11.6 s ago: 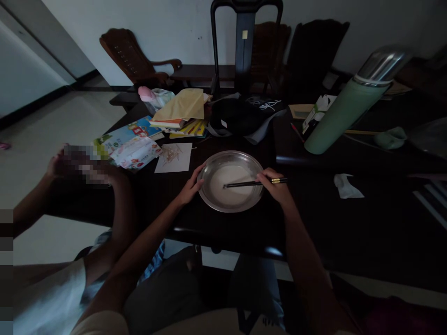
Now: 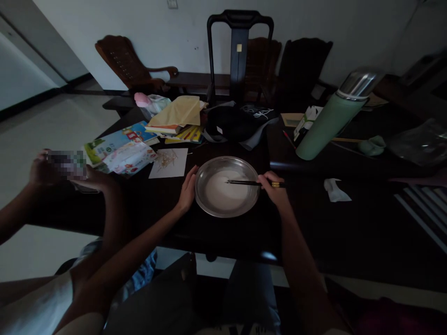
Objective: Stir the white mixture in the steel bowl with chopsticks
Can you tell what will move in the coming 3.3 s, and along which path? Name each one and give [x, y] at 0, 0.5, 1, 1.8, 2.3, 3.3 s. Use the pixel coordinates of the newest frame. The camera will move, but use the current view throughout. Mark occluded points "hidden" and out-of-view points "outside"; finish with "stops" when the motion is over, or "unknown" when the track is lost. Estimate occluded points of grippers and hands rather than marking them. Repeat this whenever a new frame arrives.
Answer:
pair of black chopsticks with gold bands: [256, 183] [264, 187] [254, 190] [253, 189] [255, 182] [254, 188]

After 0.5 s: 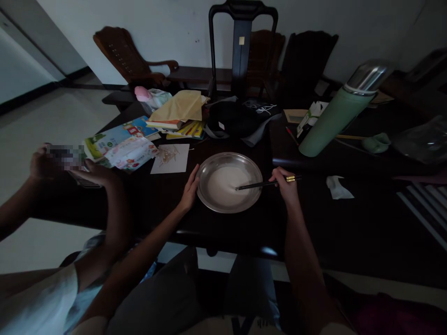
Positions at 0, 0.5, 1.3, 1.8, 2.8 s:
pair of black chopsticks with gold bands: [267, 183] [257, 186] [256, 185] [258, 178] [257, 184]

